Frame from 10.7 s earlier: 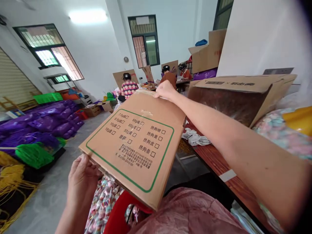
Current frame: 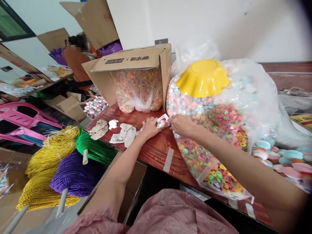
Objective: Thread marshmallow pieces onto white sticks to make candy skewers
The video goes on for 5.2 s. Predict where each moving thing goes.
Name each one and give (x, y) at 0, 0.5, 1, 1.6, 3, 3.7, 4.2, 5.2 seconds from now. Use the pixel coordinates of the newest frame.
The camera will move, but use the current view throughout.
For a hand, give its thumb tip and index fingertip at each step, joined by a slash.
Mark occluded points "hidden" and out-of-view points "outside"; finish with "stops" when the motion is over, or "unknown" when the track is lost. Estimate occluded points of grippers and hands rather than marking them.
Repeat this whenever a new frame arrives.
small stack of printed clear wrappers: (161, 122) (159, 124) (159, 122) (187, 141) (178, 147) (168, 154) (169, 153) (171, 151)
left hand: (161, 129)/(158, 121) (160, 130)/(158, 120) (162, 130)/(157, 122) (189, 136)/(191, 137) (180, 149)/(180, 151) (170, 156)/(172, 155) (168, 160)/(174, 159) (166, 155)/(172, 152)
right hand: (171, 126)/(169, 126) (163, 127)/(163, 122) (160, 119)/(161, 118) (200, 130)/(200, 129) (209, 169)/(204, 165) (310, 208)/(302, 196) outside/(293, 184) (270, 179)/(261, 171)

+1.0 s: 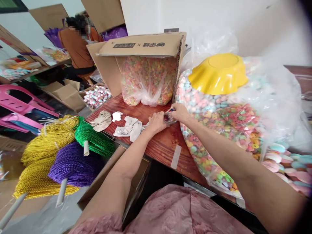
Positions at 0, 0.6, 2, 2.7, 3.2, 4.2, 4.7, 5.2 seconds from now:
small stack of printed clear wrappers: (167, 117) (200, 138) (188, 144) (175, 150) (176, 149) stops
left hand: (169, 125)/(165, 116) (205, 133)/(206, 135) (192, 146)/(191, 148) (179, 152)/(181, 152) (177, 157)/(182, 156) (175, 151)/(180, 148) (176, 151)/(178, 147) (180, 150)/(180, 151)
right hand: (170, 114)/(170, 113) (221, 128)/(218, 127) (222, 169)/(216, 164) outside outside/(310, 189) (285, 182)/(276, 174) unknown

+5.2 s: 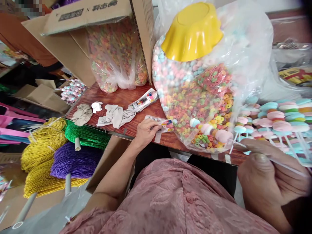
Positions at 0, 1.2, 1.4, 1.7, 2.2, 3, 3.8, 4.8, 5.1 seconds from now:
marshmallow skewer on white stick: (222, 135) (190, 126) (194, 123) (203, 126) (209, 127) (200, 112) (208, 108) (199, 122) (193, 126)
left hand: (160, 126)/(161, 127) (160, 130)/(162, 129) (161, 130)/(162, 130) (159, 128)/(160, 128) (166, 130)/(167, 128) (167, 124)/(168, 124) (166, 128)/(169, 126) (165, 124)/(165, 125) (167, 125)/(167, 127)
right hand: (250, 153)/(248, 148) (210, 121)/(210, 120) (216, 126)/(216, 124) (230, 130)/(229, 127) (239, 124)/(237, 124) (222, 104)/(220, 106) (235, 107)/(233, 107) (223, 125)/(221, 121) (216, 130)/(212, 125)

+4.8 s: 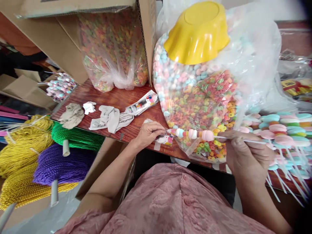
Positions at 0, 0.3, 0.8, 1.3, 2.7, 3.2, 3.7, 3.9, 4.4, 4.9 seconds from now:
small stack of printed clear wrappers: (159, 133) (155, 133) (153, 131) stops
marshmallow skewer on white stick: (206, 135) (200, 139) (208, 131) (232, 123) (217, 134) (227, 131) (209, 136) (214, 129) (215, 127) (214, 140)
single printed clear wrapper: (162, 135) (165, 139) (175, 131) (190, 122) (188, 132) (194, 133) (186, 135) (186, 130) stops
left hand: (166, 132)/(167, 133) (169, 134)/(169, 135) (187, 142)/(178, 136) (202, 136)/(189, 124) (207, 145)/(192, 137) (207, 141)/(198, 130) (206, 144)/(194, 135) (201, 140)/(189, 131) (193, 139)/(188, 133) (210, 148)/(188, 137)
right hand: (233, 141)/(232, 138) (225, 146)/(222, 141) (236, 131)/(235, 129) (265, 118)/(257, 129) (250, 127)/(242, 132) (266, 125)/(255, 131) (244, 132)/(239, 134) (248, 128)/(242, 129) (246, 126)/(245, 126) (248, 148)/(248, 148)

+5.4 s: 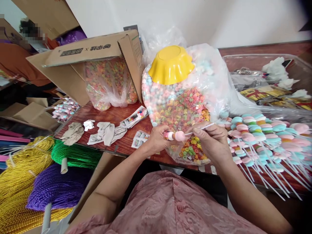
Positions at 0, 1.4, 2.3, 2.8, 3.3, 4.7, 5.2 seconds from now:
marshmallow skewer on white stick: (179, 136) (173, 135) (180, 133) (179, 131) (182, 132) (177, 134) hidden
single printed clear wrapper: (166, 135) (164, 136) (168, 137) (165, 138) (164, 139) (162, 139) (162, 144)
left hand: (184, 143)/(168, 139) (180, 144)/(170, 142) (182, 143)/(172, 140) (176, 144)/(169, 143) (173, 146)/(171, 137) (173, 147)/(171, 139) (173, 152)/(169, 149)
right hand: (193, 130)/(193, 133) (176, 130)/(178, 135) (187, 128)/(189, 129) (185, 126)/(189, 125) (190, 128)/(192, 128) (188, 130)/(193, 117) (172, 138)/(173, 144)

